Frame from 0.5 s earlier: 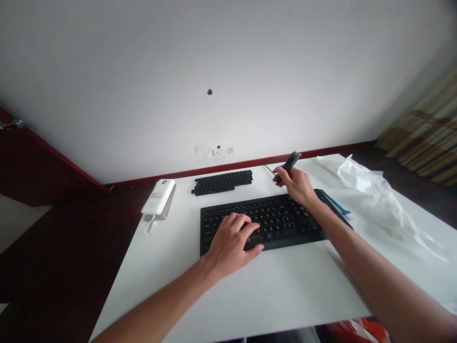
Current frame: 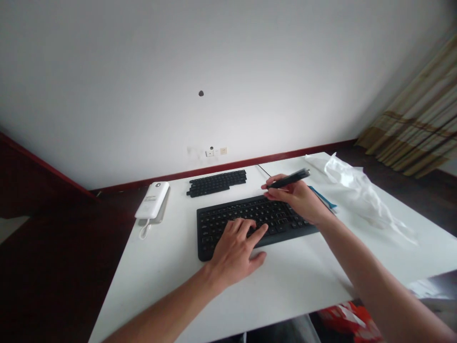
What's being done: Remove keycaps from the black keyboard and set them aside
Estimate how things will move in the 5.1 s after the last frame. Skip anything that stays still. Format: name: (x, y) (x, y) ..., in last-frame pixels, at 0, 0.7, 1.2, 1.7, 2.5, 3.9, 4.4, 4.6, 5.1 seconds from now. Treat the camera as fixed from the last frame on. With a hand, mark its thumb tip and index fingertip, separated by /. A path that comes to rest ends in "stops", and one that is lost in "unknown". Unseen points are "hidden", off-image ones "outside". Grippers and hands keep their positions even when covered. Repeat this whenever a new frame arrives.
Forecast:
black keycap puller tool: (287, 180) (294, 219) (292, 215) (289, 214) (289, 214) (296, 227) (277, 211) (274, 206) (287, 233)
left hand: (265, 253)/(269, 227) (262, 248)/(265, 230) (262, 248)/(264, 230) (263, 248)/(270, 239) (260, 246)/(270, 244) (265, 236)/(265, 232) stops
right hand: (268, 190)/(268, 184) (272, 227)/(273, 223) (272, 229)/(273, 225) (268, 227)/(272, 223) (269, 228)/(272, 224) (272, 232)/(272, 228) (264, 226)/(264, 226) (262, 222)/(264, 222) (269, 236)/(266, 233)

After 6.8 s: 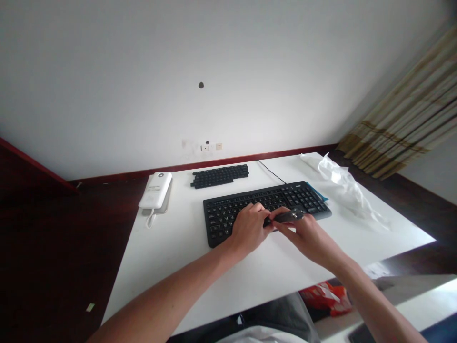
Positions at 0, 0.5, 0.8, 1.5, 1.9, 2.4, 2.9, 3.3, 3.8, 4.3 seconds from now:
black keycap puller tool: (287, 216) (297, 242) (300, 237) (285, 205) (284, 211) (302, 232) (279, 194) (275, 192) (295, 208) (305, 227)
right hand: (276, 221)/(268, 221) (281, 233)/(276, 227) (281, 229)/(278, 222) (267, 211)/(277, 225) (268, 217)/(273, 225) (274, 223)/(275, 226) (268, 205)/(271, 216) (265, 204)/(274, 218) (272, 213)/(273, 219) (279, 222)/(277, 222)

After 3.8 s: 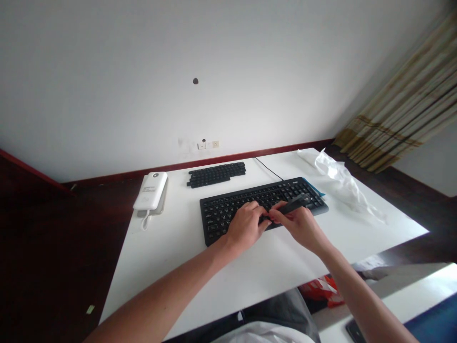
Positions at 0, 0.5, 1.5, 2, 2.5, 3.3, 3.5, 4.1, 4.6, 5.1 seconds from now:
black keycap puller tool: (292, 205) (302, 223) (285, 169) (281, 160) (278, 162) stops
black keycap: hidden hidden hidden hidden hidden (235, 189) (236, 186) (238, 186) (234, 179) (234, 178)
left hand: (270, 222)/(267, 219) (270, 220)/(266, 218) (268, 220)/(266, 218) (269, 220)/(263, 224) (269, 217)/(269, 218) (234, 188)/(236, 188) (237, 185)/(239, 186) (238, 188)/(237, 188) (233, 180)/(234, 180) (234, 180)/(235, 176)
right hand: (270, 211)/(270, 216) (276, 220)/(274, 220) (266, 173)/(266, 179) (264, 164)/(263, 169) (262, 166)/(261, 170) (261, 168)/(260, 172) (261, 165)/(259, 172) (261, 165)/(259, 173) (261, 165)/(259, 174) (265, 162)/(260, 172)

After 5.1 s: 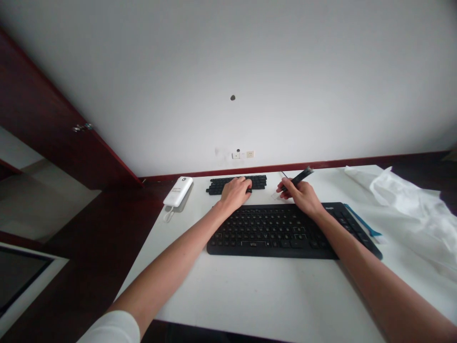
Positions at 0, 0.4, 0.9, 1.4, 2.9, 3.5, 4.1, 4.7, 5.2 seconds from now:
black keycap puller tool: (298, 178) (296, 181) (291, 181) (298, 178) (331, 200) (316, 228) (309, 223) (317, 229) (308, 221)
left hand: (249, 193)/(251, 189) (281, 195)/(275, 188) (274, 191)/(270, 192) (284, 209)/(280, 199) (288, 248)/(285, 243) (287, 248)/(284, 242) (286, 247)/(284, 242) (288, 253)/(283, 242) (288, 251)/(286, 241)
right hand: (283, 178)/(279, 189) (285, 179)/(279, 183) (283, 181)/(279, 182) (286, 177)/(287, 180) (314, 196)/(312, 197) (295, 229)/(300, 231) (292, 225)/(296, 224) (301, 228)/(305, 230) (288, 223)/(293, 225)

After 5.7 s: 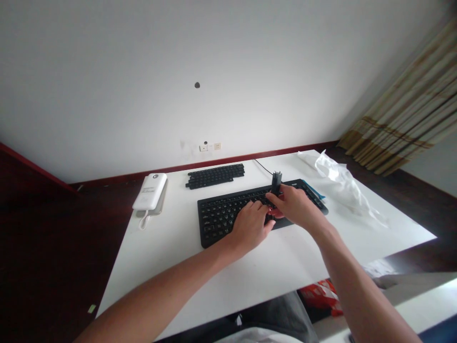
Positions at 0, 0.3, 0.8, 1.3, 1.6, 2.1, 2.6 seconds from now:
black keycap puller tool: (276, 186) (294, 182) (282, 161) stops
black keycap: hidden hidden (252, 251) (258, 256) (261, 258) (226, 186) (228, 190)
left hand: (273, 222)/(270, 216) (274, 223)/(271, 216) (267, 218)/(265, 217) (253, 255)/(255, 252) (255, 252)/(255, 255) (224, 185)/(226, 188) (228, 188)/(228, 190)
right hand: (263, 197)/(273, 202) (279, 189)/(283, 191) (273, 160)/(274, 166) stops

